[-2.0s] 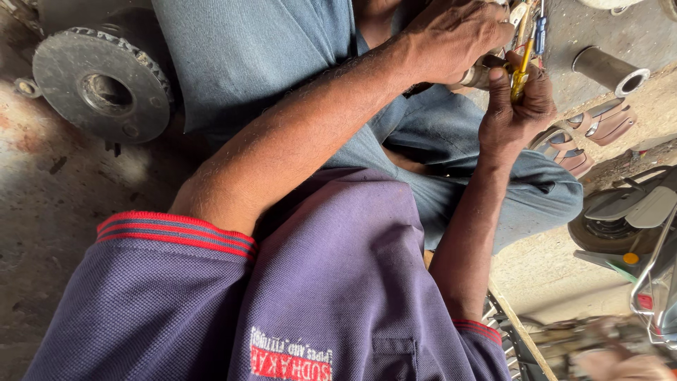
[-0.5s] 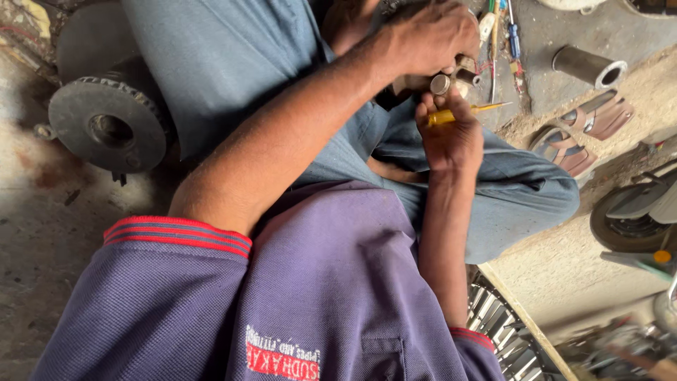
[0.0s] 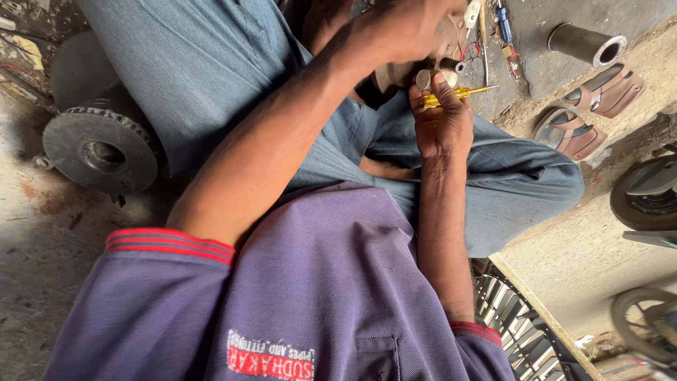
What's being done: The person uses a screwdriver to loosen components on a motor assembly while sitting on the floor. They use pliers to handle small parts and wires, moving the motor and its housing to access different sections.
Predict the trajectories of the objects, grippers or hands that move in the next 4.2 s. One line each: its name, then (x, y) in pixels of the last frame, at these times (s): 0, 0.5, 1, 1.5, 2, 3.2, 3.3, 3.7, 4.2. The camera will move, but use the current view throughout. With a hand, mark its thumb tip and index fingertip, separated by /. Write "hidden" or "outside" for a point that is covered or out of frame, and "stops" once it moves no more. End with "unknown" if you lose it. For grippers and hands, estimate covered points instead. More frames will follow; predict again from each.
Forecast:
yellow-handled screwdriver: (453, 95) (436, 82) (417, 66) (399, 65) (398, 67) (417, 68) (414, 64) (409, 52) (405, 70)
rusty round motor assembly: (416, 55) (421, 49) (425, 38) (420, 36) (421, 39) (427, 39) stops
left hand: (448, 38)/(454, 17) (495, 82)/(498, 68) (414, 62)/(410, 52) (400, 64)/(394, 65) (402, 69)/(399, 64) (410, 66)/(400, 60) (408, 69)/(400, 64) (407, 66)/(401, 59) (408, 74)/(401, 65)
right hand: (442, 77)/(443, 70) (448, 75)/(446, 64) (440, 77)/(456, 60) (443, 74)/(452, 58) (445, 74)/(451, 60) (451, 73)/(457, 59) stops

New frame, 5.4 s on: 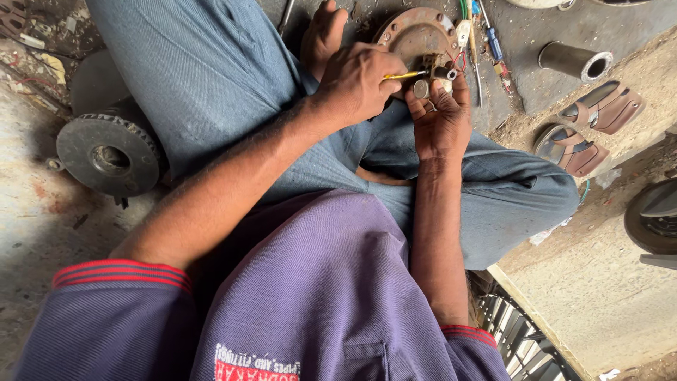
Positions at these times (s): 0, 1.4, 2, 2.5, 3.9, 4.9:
yellow-handled screwdriver: (397, 76) (415, 65) (420, 55) (423, 60) hidden hidden
rusty round motor assembly: (421, 52) (432, 41) (438, 37) (436, 42) (421, 57) (425, 36)
left hand: (398, 81)/(395, 78) (403, 69)/(404, 61) (418, 53)/(406, 50) (423, 66)/(415, 61) (434, 151)/(426, 137) unknown
right hand: (439, 87)/(451, 68) (451, 74)/(456, 57) (456, 71)/(463, 54) (445, 76)/(458, 50) (446, 139)/(430, 140) outside

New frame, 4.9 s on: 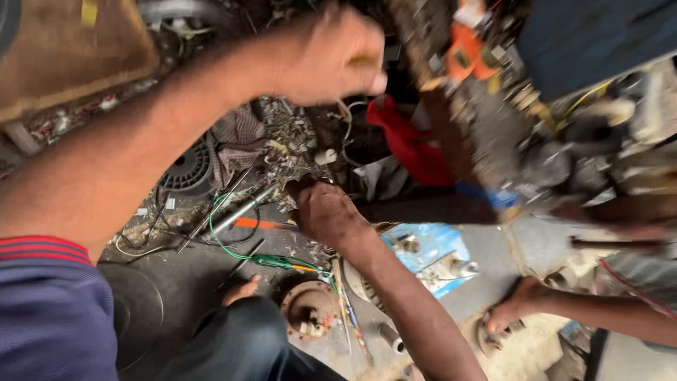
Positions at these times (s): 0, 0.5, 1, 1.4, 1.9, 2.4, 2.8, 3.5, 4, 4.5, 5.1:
yellow-handled screwdriver: (362, 61) outside outside outside outside outside (405, 20) outside (398, 26) (397, 27) (400, 13)
left hand: (376, 83)/(356, 73) outside outside outside (438, 14)/outside (450, 39)/(459, 46) (424, 51)/(463, 45) outside (463, 54)/(495, 35) (455, 65)/(495, 42) (457, 44)/(484, 37)
right hand: (298, 217)/(314, 197) (440, 89)/(428, 52) (424, 104)/(425, 88) (412, 113)/(413, 92) (402, 116)/(399, 94) (400, 119)/(397, 93) (400, 126)/(395, 102) (402, 128)/(392, 104) (395, 165)/(378, 131) (396, 155)/(382, 123) (403, 132)/(395, 104)

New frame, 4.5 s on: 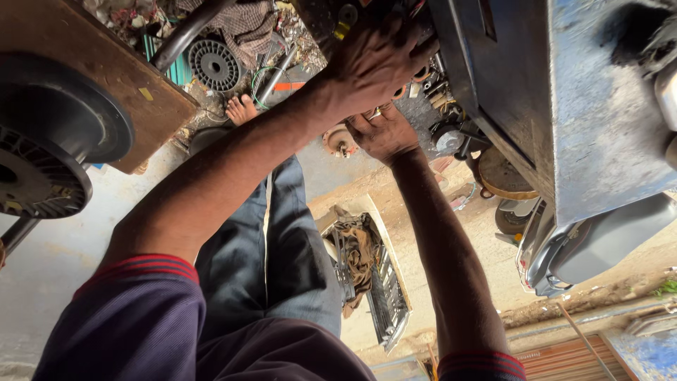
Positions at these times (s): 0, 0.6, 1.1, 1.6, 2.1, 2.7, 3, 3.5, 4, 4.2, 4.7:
yellow-handled screwdriver: (342, 29) (341, 18) (347, 13) (393, 17) (377, 18) (338, 126) (309, 181) (315, 146) (334, 156) (313, 180) hidden
left hand: (394, 63)/(437, 30) (395, 45)/(423, 31) (394, 54)/(414, 30) (416, 36)/(416, 24) (411, 39)/(419, 27) (376, 120)/(383, 117) (346, 184)/(356, 176) (337, 160)/(343, 150) (336, 169)/(339, 165) (313, 183)/(317, 181) (337, 143)/(343, 136)
right hand: (357, 121)/(343, 104) (354, 121)/(346, 103) (357, 123)/(346, 108) (349, 119)/(343, 95) (347, 122)/(344, 97) (359, 131)/(343, 108) (348, 134)/(331, 115) (351, 146)/(345, 139) unknown

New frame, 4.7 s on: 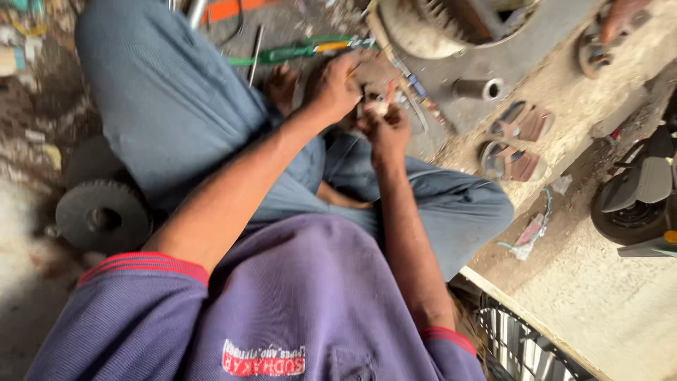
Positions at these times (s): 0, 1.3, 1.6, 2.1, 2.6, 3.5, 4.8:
yellow-handled screwdriver: hidden hidden hidden hidden (342, 55) (347, 100) (357, 96)
rusty round motor assembly: (367, 87) (358, 103) (358, 99) (360, 98) (363, 91) (360, 86) (369, 89)
right hand: (373, 108)/(380, 101) (368, 107)/(373, 106) (365, 108)/(371, 105) (366, 106)/(393, 93) (363, 107)/(384, 89) (362, 105)/(382, 88) (372, 104)/(394, 82)

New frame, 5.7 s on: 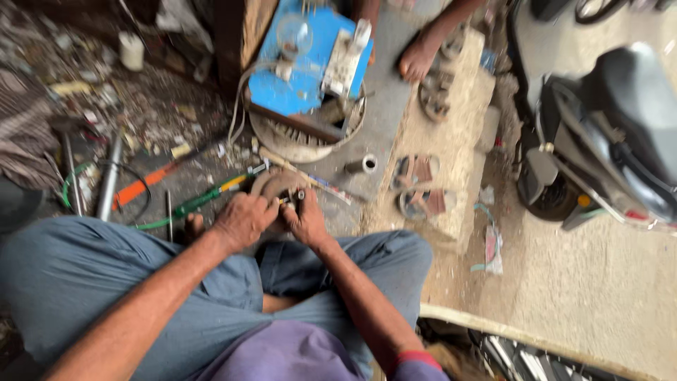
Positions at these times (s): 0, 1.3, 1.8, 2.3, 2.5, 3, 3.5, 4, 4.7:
yellow-handled screwdriver: (279, 201) (235, 184) (188, 194) (173, 204) (167, 208) (256, 213) (256, 212) (256, 207) (258, 207)
rusty round motor assembly: (284, 198) (279, 199) (277, 198) (279, 200) (277, 196) (276, 197) (264, 199) (271, 193) (272, 192)
left hand: (266, 215)/(274, 204) (226, 190)/(224, 189) (266, 187)/(268, 181) (202, 171)/(202, 173) (197, 180)/(198, 180) (255, 214)/(253, 209) (257, 215)/(258, 215) (267, 204)/(264, 202) (269, 206)/(266, 202)
right hand: (282, 206)/(297, 188) (285, 205)/(297, 185) (290, 205)/(306, 189) (296, 203)/(303, 191) (295, 201)/(299, 191) (295, 201)/(296, 195) (275, 198)/(282, 188) (291, 184)/(290, 184) (292, 184)/(291, 184)

